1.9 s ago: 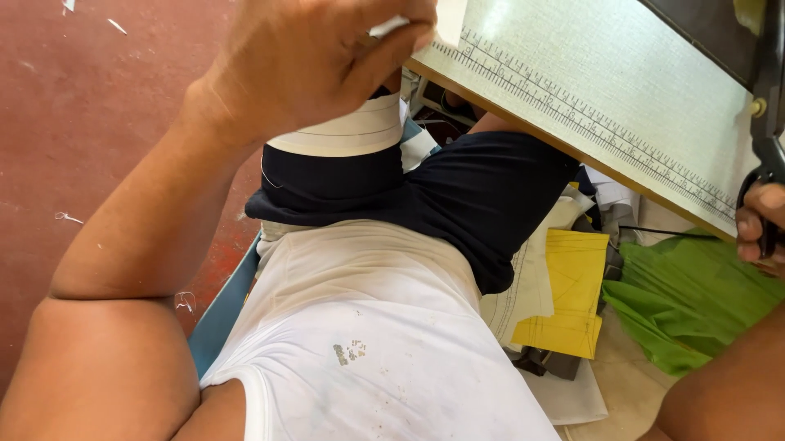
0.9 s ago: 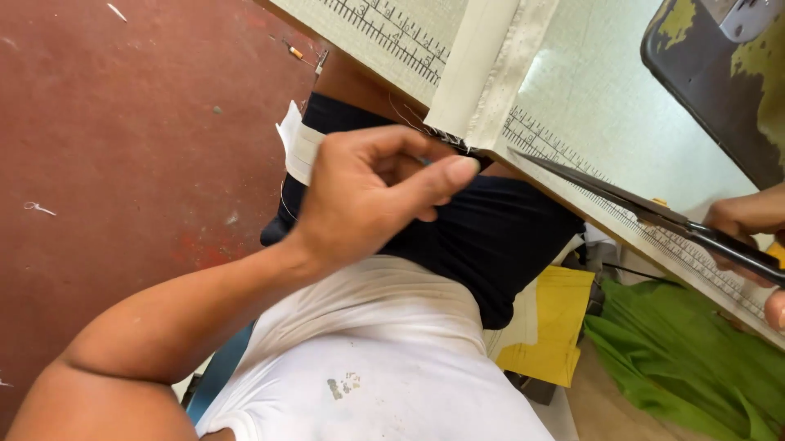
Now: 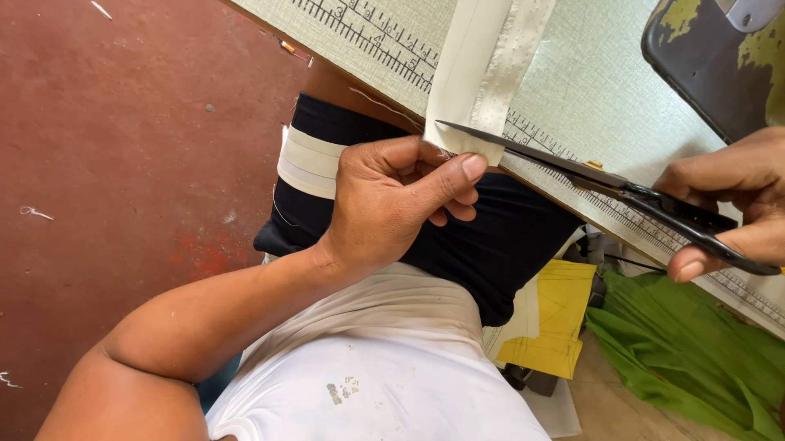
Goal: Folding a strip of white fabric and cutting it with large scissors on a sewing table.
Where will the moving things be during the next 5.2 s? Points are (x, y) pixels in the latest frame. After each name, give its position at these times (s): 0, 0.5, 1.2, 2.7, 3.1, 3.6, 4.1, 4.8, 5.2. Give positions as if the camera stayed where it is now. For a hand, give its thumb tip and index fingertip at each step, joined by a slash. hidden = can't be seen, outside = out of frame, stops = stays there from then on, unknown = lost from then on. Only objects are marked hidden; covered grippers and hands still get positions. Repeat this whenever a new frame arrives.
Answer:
large black tailor's scissors: (607, 183) (570, 185) (612, 315) (555, 336) (536, 312) (541, 315) (545, 314) (540, 307) (533, 304)
white fabric strip: (487, 69) (493, 74) (486, 95) hidden hidden (544, 227) (546, 244) (543, 236) (539, 229)
left hand: (479, 162)/(468, 182) (483, 182)/(470, 203) (481, 308)/(487, 302) unknown
right hand: (668, 281)/(674, 231) (646, 286)/(639, 234) (630, 423)/(583, 370) (613, 433)/(527, 395) (530, 386)/(525, 378) (538, 395)/(519, 373) (546, 399)/(519, 365) (520, 379)/(519, 372) (515, 378)/(518, 373)

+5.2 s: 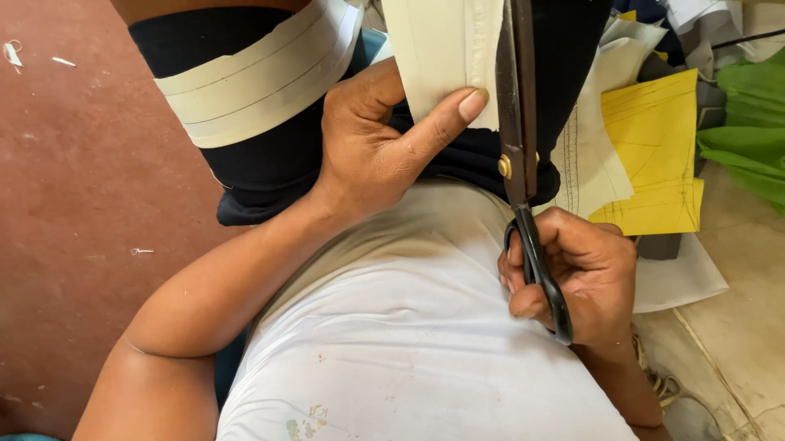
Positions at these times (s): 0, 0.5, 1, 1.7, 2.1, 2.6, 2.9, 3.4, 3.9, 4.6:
large black tailor's scissors: (516, 169) (525, 154) (533, 144) (534, 140) (539, 128) (549, 130) (543, 119) (569, 135) (554, 119) (542, 127)
white fabric strip: (446, 51) (454, 52) outside (459, 4) (464, 7) outside outside outside outside (467, 14)
left hand: (474, 97)/(469, 104) (470, 129)/(467, 123) (495, 71)/(485, 70) (496, 94)/(493, 62) (496, 103)/(473, 124) (511, 91)/(499, 69) (501, 107)/(487, 114) (503, 120)/(496, 102) (500, 115)/(473, 132) (507, 121)/(492, 128)
right hand: (512, 276)/(520, 267) (542, 293)/(513, 252) (568, 300)/(514, 250) (537, 279)/(528, 255) (543, 268)/(529, 247) (574, 277)/(534, 253) (577, 268)/(535, 249) (661, 299)/(534, 255) (601, 269)/(535, 247) (565, 275)/(532, 257)

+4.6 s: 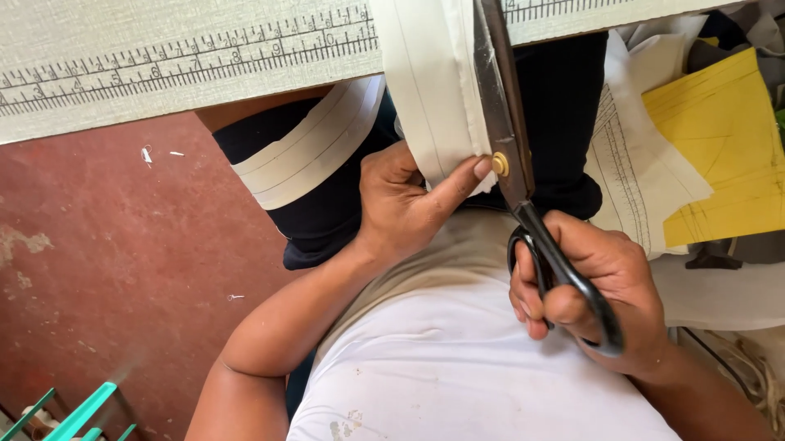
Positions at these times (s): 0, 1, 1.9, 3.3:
large black tailor's scissors: (513, 165) (512, 169) (512, 162) (491, 125)
white fabric strip: (432, 88) (445, 99) (432, 98) (409, 74)
left hand: (485, 163)/(475, 170) (479, 164)/(468, 175) (478, 157)/(478, 159) (473, 201)/(470, 198)
right hand: (549, 297)/(528, 281) (536, 302)/(521, 279) (536, 293)/(525, 274) (498, 252)/(516, 246)

